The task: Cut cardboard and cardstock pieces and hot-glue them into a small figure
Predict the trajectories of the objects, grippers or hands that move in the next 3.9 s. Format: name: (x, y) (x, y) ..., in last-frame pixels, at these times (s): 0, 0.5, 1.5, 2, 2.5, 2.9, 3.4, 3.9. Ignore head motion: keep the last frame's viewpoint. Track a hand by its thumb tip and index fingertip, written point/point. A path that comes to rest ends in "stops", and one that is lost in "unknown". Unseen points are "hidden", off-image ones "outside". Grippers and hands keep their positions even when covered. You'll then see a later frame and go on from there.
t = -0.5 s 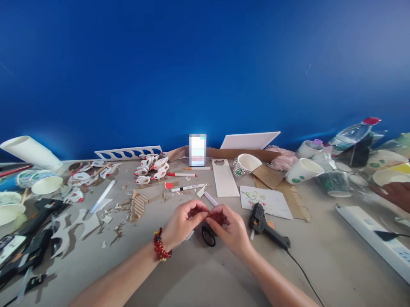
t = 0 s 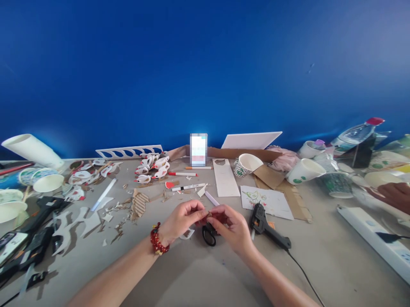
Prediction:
black hot glue gun: (260, 221) (260, 221) (260, 221) (269, 221) (242, 224) (209, 224) stops
small brown cardboard leg piece: (209, 214) (209, 215) (199, 210) (194, 215) (182, 214) (181, 213) (184, 218) (184, 219)
left hand: (210, 211)/(206, 218) (209, 213)/(205, 216) (201, 208)/(199, 205) (193, 218)/(191, 214) (181, 215)/(180, 213) (178, 214)/(178, 212) (182, 218)/(181, 218) (183, 219)/(182, 219)
right hand: (209, 217)/(210, 216) (209, 218)/(212, 218) (268, 230)/(270, 218) (275, 229)/(274, 221) (243, 228)/(229, 229) (204, 229)/(204, 236) (204, 232)/(205, 241) (203, 232)/(208, 245)

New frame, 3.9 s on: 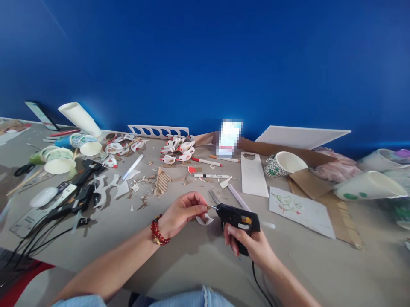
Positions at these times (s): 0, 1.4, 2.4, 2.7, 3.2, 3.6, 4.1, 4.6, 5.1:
black hot glue gun: (240, 221) (239, 222) (239, 223) (239, 223) (238, 223) (243, 223) (301, 234) (294, 237) (294, 237)
small brown cardboard leg piece: (209, 207) (209, 206) (209, 206) (208, 205) (208, 205) (207, 204) (205, 200) (203, 201) (193, 197)
left hand: (208, 208)/(205, 206) (208, 206)/(204, 206) (207, 206)/(203, 205) (207, 207)/(203, 205) (206, 204)/(203, 204) (206, 204)/(202, 204) (203, 200)/(201, 201) (202, 202)/(200, 202) (193, 198)/(190, 198)
right hand: (228, 225)/(229, 238) (226, 226)/(229, 243) (225, 226)/(229, 240) (226, 225)/(229, 239) (225, 225)/(227, 238) (230, 224)/(229, 232) (301, 241)/(304, 233) (271, 242)/(271, 227) (210, 222)/(209, 217)

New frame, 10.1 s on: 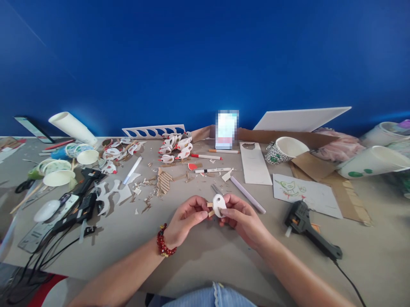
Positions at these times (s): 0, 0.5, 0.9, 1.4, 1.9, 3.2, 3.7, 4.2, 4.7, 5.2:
white cardstock bird figure: (219, 206) (220, 206) (219, 206) (219, 206) (219, 206) (217, 208) (217, 208) (215, 212) (212, 211) (209, 212)
right hand: (221, 209)/(223, 207) (222, 210)/(224, 208) (222, 210)/(225, 208) (222, 210)/(225, 208) (221, 211)/(224, 208) (218, 213)/(223, 212) (218, 213)/(223, 212) (217, 216)/(222, 216) (217, 214)/(216, 209) (220, 220)/(214, 214)

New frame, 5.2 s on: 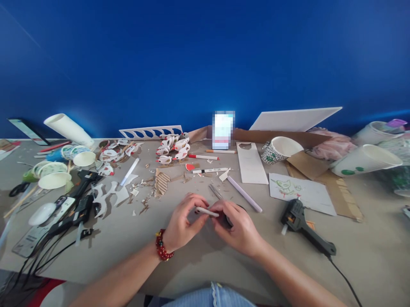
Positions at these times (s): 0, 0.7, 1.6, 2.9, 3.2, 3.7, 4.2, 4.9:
left hand: (207, 214)/(208, 212) (201, 218)/(207, 211) (204, 212)/(200, 217) (202, 209)/(198, 212) (202, 210)/(197, 213) (202, 208)/(197, 212) (202, 208)/(197, 212) (204, 204)/(200, 206)
right hand: (217, 219)/(211, 214) (221, 217)/(215, 218) (213, 222)/(210, 204) (211, 231)/(204, 203) (211, 231)/(204, 203) (211, 230)/(204, 203) (210, 230)/(204, 203) (227, 207)/(218, 195)

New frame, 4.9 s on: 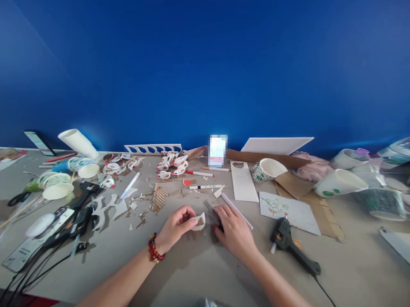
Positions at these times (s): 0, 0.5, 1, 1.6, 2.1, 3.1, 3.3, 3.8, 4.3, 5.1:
corrugated cardboard scrap: (160, 195) (160, 195) (160, 195) (161, 198) (153, 195) (166, 216) stops
thin brown cardboard strip: (174, 193) (174, 193) (174, 193) (174, 193) (174, 193) (174, 193) (175, 194) (178, 199) (183, 202) (199, 219)
left hand: (199, 219)/(195, 221) (203, 219)/(204, 223) (198, 218)/(201, 218) (161, 202)/(158, 190) (156, 199)/(153, 192) (162, 201)/(166, 197) (172, 195)/(175, 197) (170, 203)/(174, 202) (181, 208)/(183, 203) (190, 223)/(196, 223)
right hand: (220, 223)/(212, 211) (226, 216)/(218, 210) (221, 214)/(216, 212) (218, 215)/(215, 214) (218, 215)/(214, 213) (217, 215)/(214, 214) (217, 215)/(214, 215) (217, 214)/(214, 214) (216, 214)/(214, 214) (211, 223)/(208, 216)

